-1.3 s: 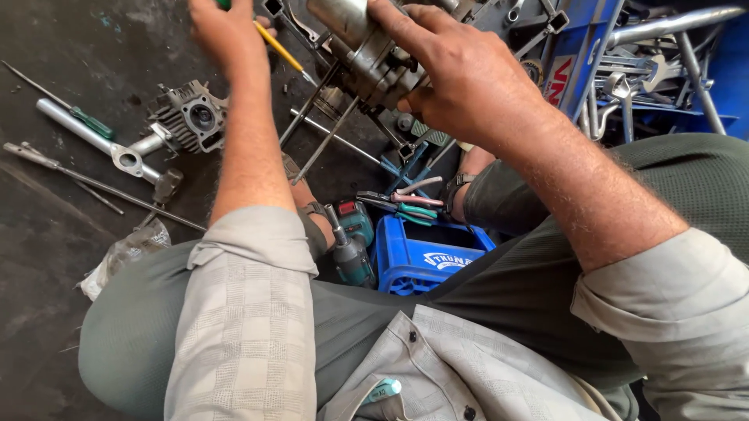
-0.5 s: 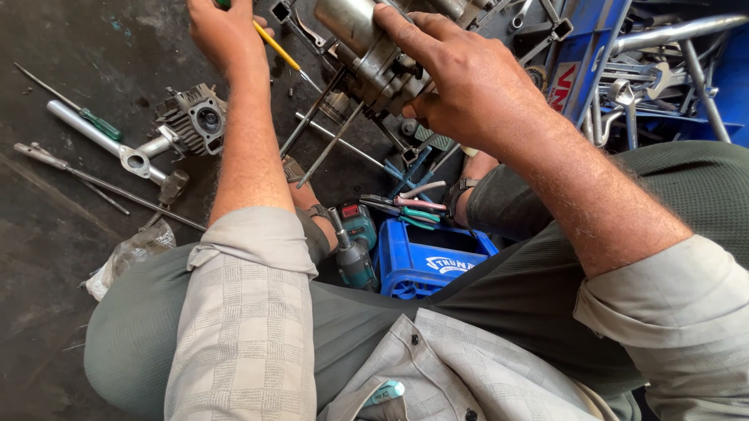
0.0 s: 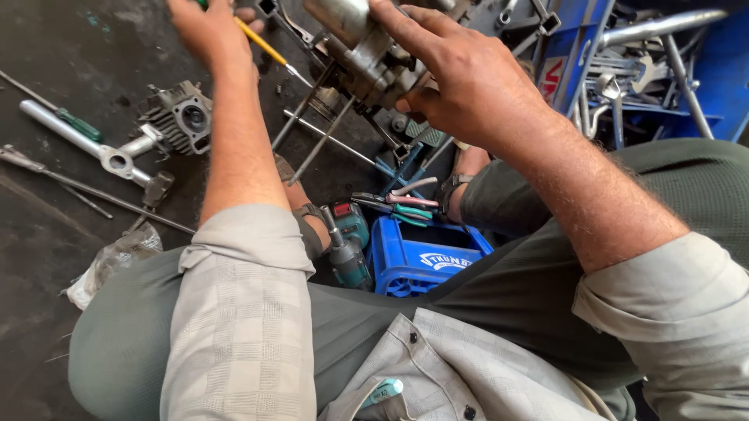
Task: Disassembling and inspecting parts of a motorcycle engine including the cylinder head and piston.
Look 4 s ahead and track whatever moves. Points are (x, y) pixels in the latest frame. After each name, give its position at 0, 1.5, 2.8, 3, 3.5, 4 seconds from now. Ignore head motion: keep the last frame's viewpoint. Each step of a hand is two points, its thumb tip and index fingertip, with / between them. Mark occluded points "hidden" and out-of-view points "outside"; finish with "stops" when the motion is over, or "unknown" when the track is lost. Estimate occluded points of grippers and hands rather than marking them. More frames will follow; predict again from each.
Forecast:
green-handled screwdriver with yellow shaft: (248, 32) (257, 35) (257, 32) (253, 32) (268, 47) (261, 47)
slip-joint pliers with pinkish handles: (396, 200) (396, 200) (396, 200) (396, 200) (382, 192) (390, 189)
left hand: outside outside outside outside (236, 9)/(228, 5) (223, 3)/outside
right hand: (404, 103)/outside (409, 98)/outside (417, 82)/(419, 1) (419, 91)/(424, 21) (398, 205)/(393, 193) (389, 191)/(388, 186)

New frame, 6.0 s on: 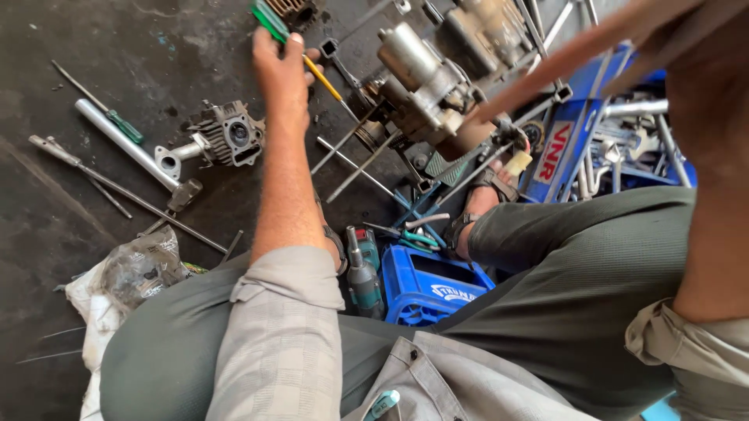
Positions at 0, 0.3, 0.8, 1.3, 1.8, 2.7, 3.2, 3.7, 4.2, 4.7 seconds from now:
green-handled screwdriver with yellow shaft: (314, 70) (314, 61) (316, 80) (320, 79) (320, 78) (333, 85) (307, 53) (407, 45) (529, 33) (566, 4)
slip-joint pliers with pinkish handles: (597, 41) outside outside hidden hidden hidden hidden (435, 18) (620, 6) (654, 12)
metal piston: (371, 136) (371, 136) (371, 136) (371, 136) (371, 136) (371, 136) (371, 136) (365, 120) (360, 106) (356, 94)
left hand: (295, 35)/(277, 19) (295, 30)/(290, 29) (299, 45)/(299, 48) (301, 43)/(298, 46) (298, 45)/(296, 47) (318, 52)/(317, 53) (277, 11)/(281, 19) outside (343, 87)/(319, 90) (350, 87)/(337, 117)
right hand: (730, 75)/(685, 66) (554, 32)/(541, 16) outside outside outside outside outside (400, 52)/outside (539, 6)/outside (568, 1)/outside

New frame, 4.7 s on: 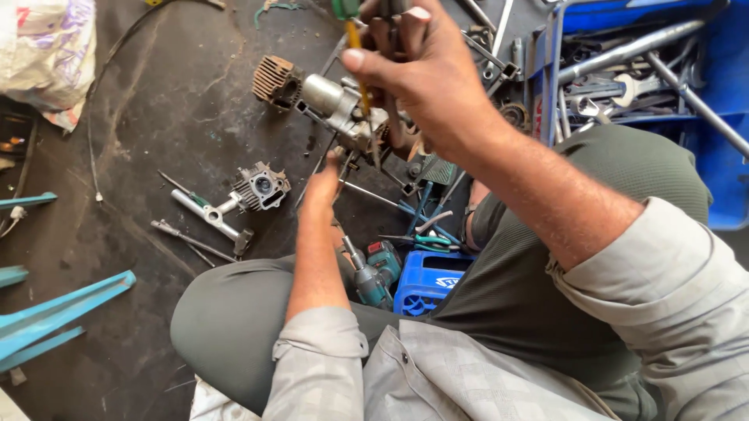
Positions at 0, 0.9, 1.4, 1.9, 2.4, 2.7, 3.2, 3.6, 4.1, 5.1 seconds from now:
green-handled screwdriver with yellow shaft: (357, 56) (365, 51) (357, 62) (368, 68) (364, 69) (362, 72) (353, 76) (349, 78) (349, 80) (346, 84)
slip-joint pliers with pinkish handles: (392, 41) (399, 46) (385, 63) (395, 83) (391, 87) (387, 91) (378, 95) (374, 97) stops
metal piston: (336, 157) (332, 183) (283, 216) (309, 255) (326, 266) (339, 254) (347, 251) (347, 249) (340, 251) (335, 242)
left hand: (334, 152)/(337, 178) (331, 169)/(324, 188) (298, 208)/(290, 219) (318, 286)/(304, 224) (332, 310)/(319, 240) (346, 298)/(330, 229) (356, 288)/(335, 229) (359, 288)/(339, 229) (344, 296)/(331, 228) (313, 283)/(331, 229)
right hand: (349, 56)/(366, 19) (360, 42)/(370, 31) (349, 31)/(364, 49) (368, 44)/(376, 52) (367, 39)/(377, 44) (366, 46)/(373, 45) (356, 46)/(363, 49) (351, 53)/(358, 55) (353, 50)/(360, 55) (349, 60)/(355, 64)

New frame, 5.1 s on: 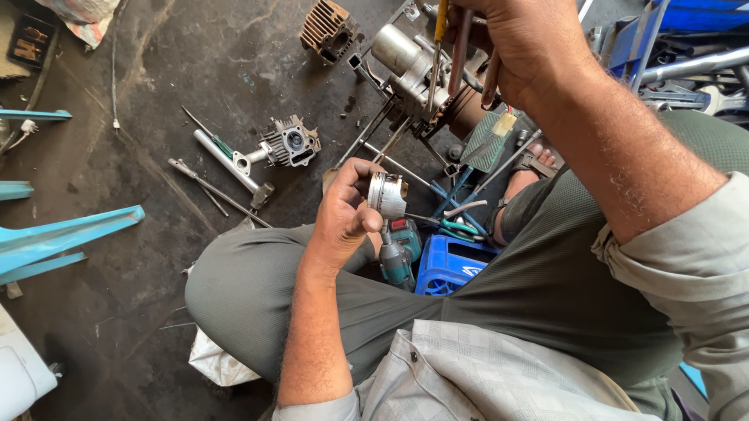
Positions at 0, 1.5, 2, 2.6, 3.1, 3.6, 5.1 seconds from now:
metal piston: (387, 194) (399, 177) (405, 182) (402, 182) (400, 182) (175, 196) hidden
left hand: (370, 227)/(384, 180) (411, 204)/(376, 164) (417, 207)/(387, 175) (415, 202)/(382, 176) (413, 200)/(385, 182) (206, 213)/(134, 217) (137, 275)/(135, 274)
right hand: outside outside outside outside outside (446, 5)/outside outside

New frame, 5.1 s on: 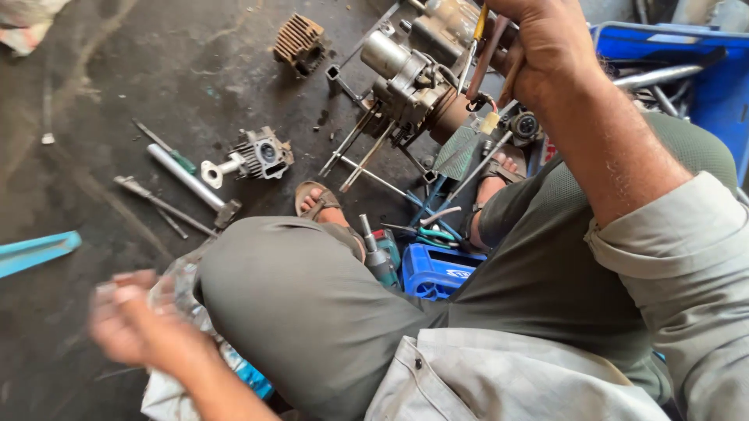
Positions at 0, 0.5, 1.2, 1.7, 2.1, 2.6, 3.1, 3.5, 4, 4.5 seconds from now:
green-handled screwdriver with yellow shaft: (481, 23) (550, 1) (557, 19) (553, 20) (552, 20) (553, 22) (552, 21) (552, 19) (551, 16) (550, 13)
slip-joint pliers with pinkish handles: (496, 49) (574, 29) (589, 25) (587, 23) (586, 23) (587, 24) (585, 25) (583, 24) stops
left hand: (133, 288)/(125, 289) (415, 156)/(417, 155) (396, 141)/(393, 136) stops

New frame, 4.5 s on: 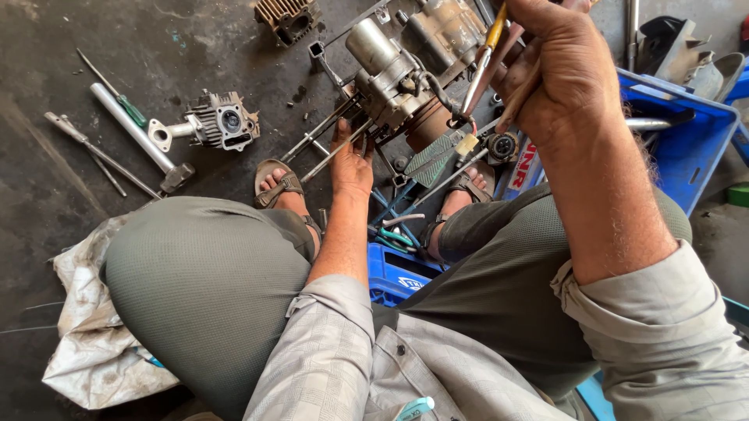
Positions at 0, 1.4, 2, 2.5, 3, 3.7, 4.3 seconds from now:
green-handled screwdriver with yellow shaft: (499, 26) (496, 24) (497, 19) (510, 10) outside (506, 5) (504, 7)
slip-joint pliers with pinkish handles: (522, 44) (513, 47) (523, 43) outside outside outside outside
left hand: (342, 127)/(347, 119) (348, 129)/(348, 122) (347, 128)/(349, 121) (357, 125)/(359, 121) (359, 120)/(359, 117) stops

